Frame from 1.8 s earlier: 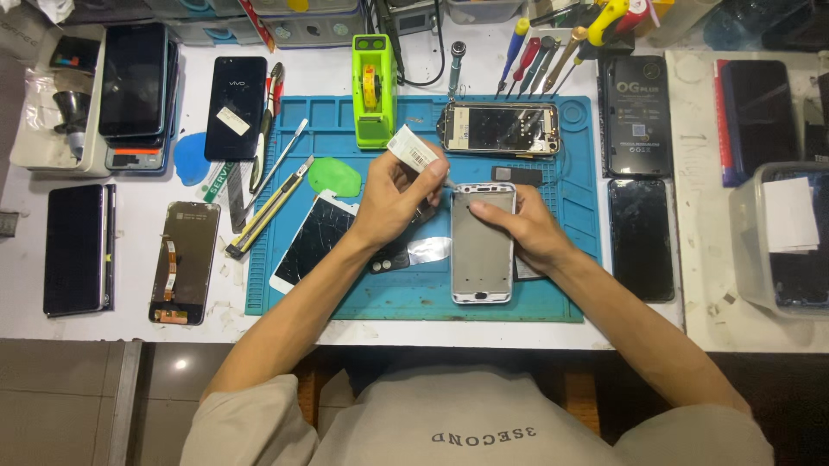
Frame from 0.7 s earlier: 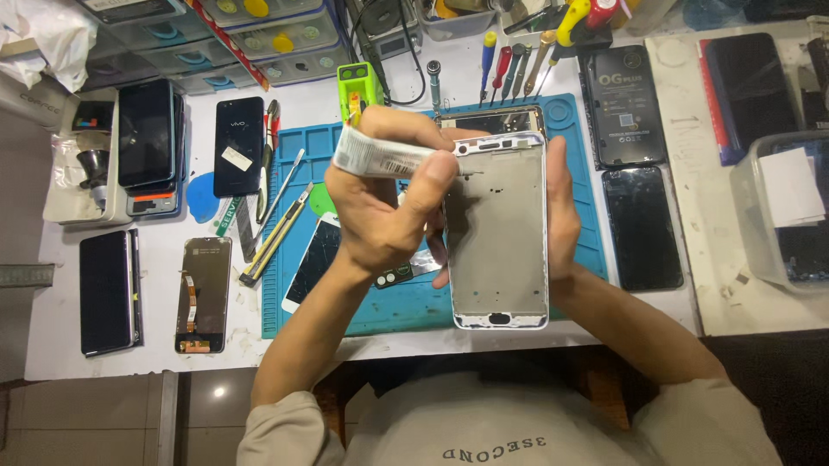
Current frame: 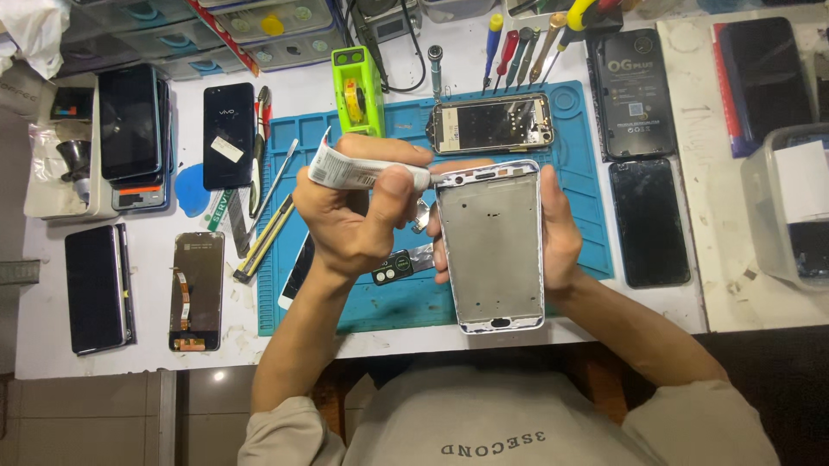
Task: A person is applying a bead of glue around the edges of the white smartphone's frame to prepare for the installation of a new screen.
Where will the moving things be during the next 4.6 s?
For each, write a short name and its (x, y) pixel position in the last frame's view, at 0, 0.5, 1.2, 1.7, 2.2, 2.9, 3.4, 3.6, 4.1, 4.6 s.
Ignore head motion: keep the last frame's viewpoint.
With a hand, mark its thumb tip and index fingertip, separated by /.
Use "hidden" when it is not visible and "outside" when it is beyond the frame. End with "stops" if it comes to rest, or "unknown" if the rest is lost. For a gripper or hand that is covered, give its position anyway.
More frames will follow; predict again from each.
white smartphone frame: (490, 247) (497, 244) (498, 240) (496, 240) (495, 240) (502, 235) (495, 240) (503, 233) stops
white glue tube: (367, 172) (373, 192) (379, 189) (379, 196) (380, 198) (380, 197) (380, 196) (381, 197) (383, 199) (387, 203)
left hand: (401, 173)/(417, 169) (419, 190)/(426, 183) (422, 183)/(421, 170) (427, 183)/(420, 164) (418, 187)/(424, 167) (415, 186)/(422, 165) (411, 183)/(421, 167) (416, 186)/(421, 166) (424, 185)/(421, 171) (432, 187)/(424, 180)
right hand: (550, 173)/(436, 185) (557, 169)/(442, 177) (558, 164)/(441, 177) (555, 164)/(440, 175) (551, 164)/(438, 175) (559, 158)/(444, 166) (551, 163)/(438, 176) (559, 156)/(442, 166) (562, 157)/(447, 161) (566, 153)/(450, 158)

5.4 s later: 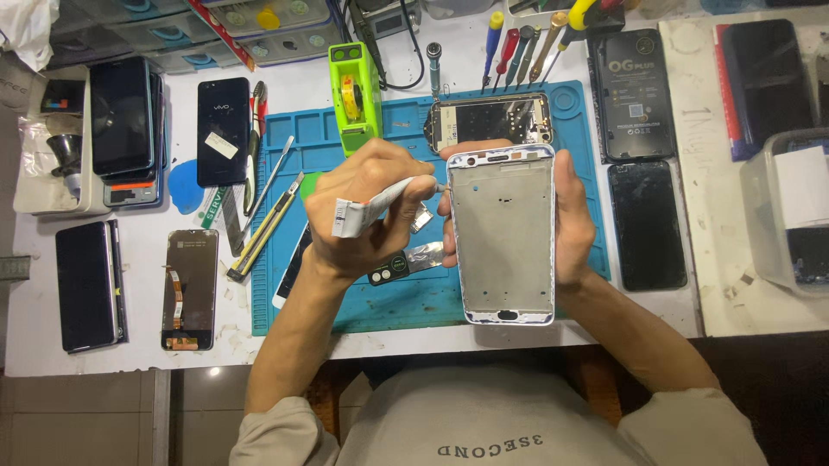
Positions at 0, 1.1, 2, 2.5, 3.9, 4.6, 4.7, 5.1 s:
white smartphone frame: (504, 236) (502, 236) (502, 237) (497, 239) (482, 249) (476, 253) stops
left hand: (425, 189)/(422, 184) (424, 185)/(416, 176) (421, 185)/(414, 172) (413, 178)/(408, 168) (419, 180)/(417, 172) (427, 190)/(435, 172) stops
right hand: (566, 157)/(446, 160) (563, 159)/(445, 164) (563, 162)/(445, 166) (554, 164)/(440, 172) (523, 172)/(429, 194) (505, 179)/(428, 199) stops

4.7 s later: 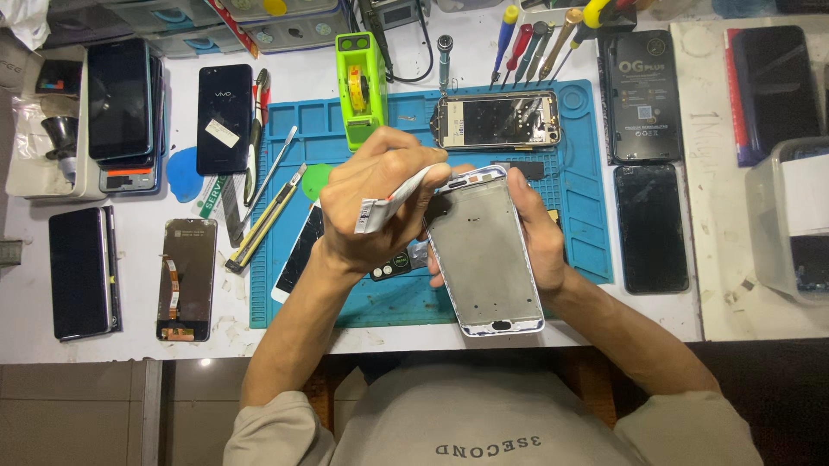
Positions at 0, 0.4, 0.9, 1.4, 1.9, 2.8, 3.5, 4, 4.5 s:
white smartphone frame: (483, 251) (482, 250) (482, 250) (475, 254) (473, 256) (470, 259) (469, 260) (468, 261) (477, 228)
white glue tube: (398, 197) (398, 197) (400, 195) (403, 196) (405, 196) (408, 197) (413, 200) (413, 201) (354, 135)
left hand: (440, 184)/(444, 168) (440, 182)/(447, 166) (441, 180)/(442, 168) (446, 180)/(445, 171) (446, 181)/(445, 172) (445, 180)/(447, 171) (456, 178)/(459, 176) (457, 176)/(457, 173) (391, 130)/(409, 141)
right hand: (514, 177)/(435, 198) (513, 176)/(434, 194) (511, 174)/(425, 220) (502, 179)/(421, 234) (495, 181)/(420, 236) (487, 183)/(417, 239) (482, 187)/(415, 238) (487, 205)/(415, 226) (492, 151)/(413, 186)

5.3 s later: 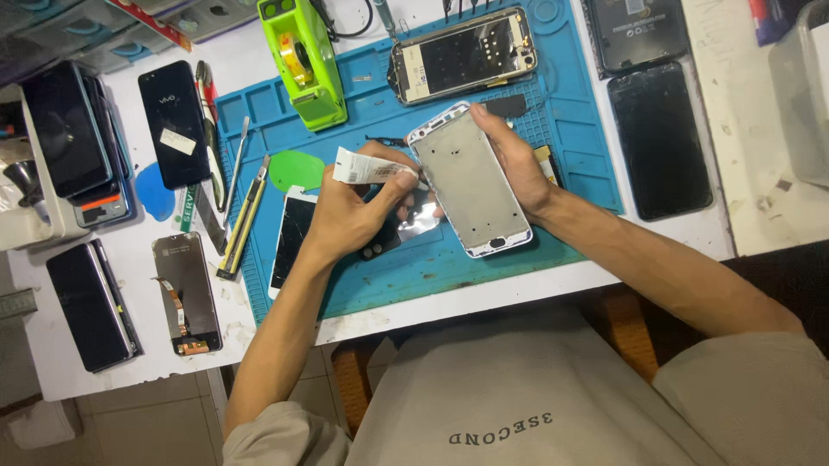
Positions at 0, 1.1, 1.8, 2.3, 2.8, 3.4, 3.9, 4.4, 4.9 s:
white glue tube: (374, 171) (369, 184) (369, 186) (370, 188) (370, 188) (366, 186) (359, 182) stops
left hand: (416, 177)/(422, 173) (404, 181)/(409, 179) (405, 181)/(408, 178) (404, 180)/(408, 180) (404, 181)/(408, 181) (398, 172)/(404, 173) (390, 165)/(396, 168) stops

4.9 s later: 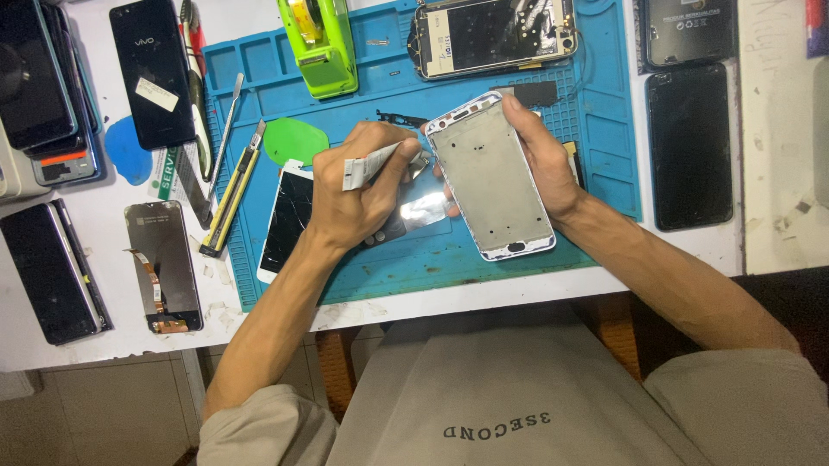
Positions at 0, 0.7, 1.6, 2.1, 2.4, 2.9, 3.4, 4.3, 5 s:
white smartphone frame: (490, 176) (490, 176) (491, 179) (495, 176) (493, 176) (496, 171) (523, 149) (531, 137) (529, 138)
white glue tube: (374, 163) (332, 128) (353, 131) (366, 133) (378, 151) (375, 148) (411, 181) (432, 200) (430, 201)
left hand: (415, 149)/(416, 154) (362, 111)/(371, 113) (303, 116)/(392, 110) (342, 115)/(405, 130) (370, 126)/(405, 156) (364, 126)/(393, 150) (431, 195)/(451, 195) (460, 210)/(470, 209) (461, 211)/(470, 209)
right hand: (513, 105)/(434, 143) (511, 101)/(434, 143) (503, 98)/(432, 145) (508, 98)/(434, 143) (512, 95)/(432, 142) (521, 90)/(438, 132) (588, 73)/(477, 94) (602, 63)/(492, 59) (597, 65)/(490, 68)

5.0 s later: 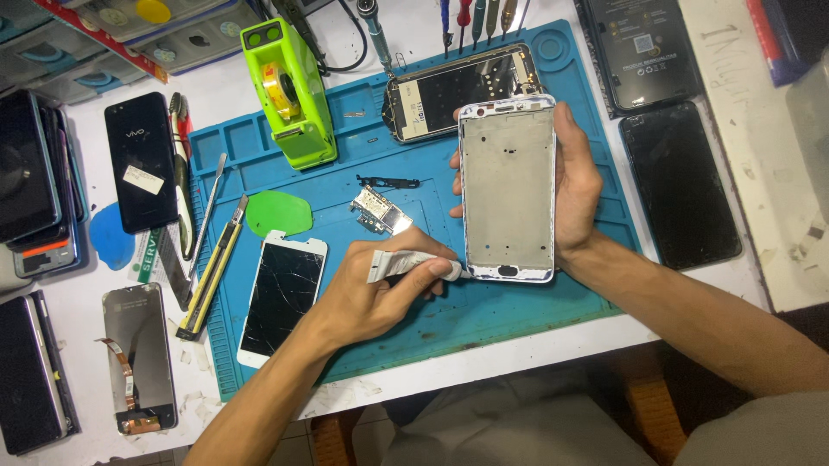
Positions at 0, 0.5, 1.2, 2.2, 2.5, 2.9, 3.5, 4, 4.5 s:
white smartphone frame: (508, 189) (509, 190) (507, 191) (501, 200) (499, 202) (497, 204) (495, 208) (493, 211) (491, 215)
white glue tube: (412, 263) (406, 261) (407, 262) (406, 260) (406, 260) (403, 259) (400, 254) (394, 251) (390, 247)
left hand: (446, 270)/(457, 268) (440, 264)/(451, 265) (444, 265)/(446, 268) (441, 262)/(444, 265) (441, 262)/(441, 266) (439, 258)/(439, 260) (435, 254)/(439, 253) (432, 251)/(431, 250) (425, 245)/(427, 244)
right hand: (563, 112)/(460, 127) (565, 116)/(461, 125) (561, 115)/(457, 128) (551, 127)/(453, 151) (549, 129)/(449, 158) (541, 134)/(446, 160) (539, 135)/(442, 167) (535, 139)/(441, 169) (529, 142)/(435, 172)

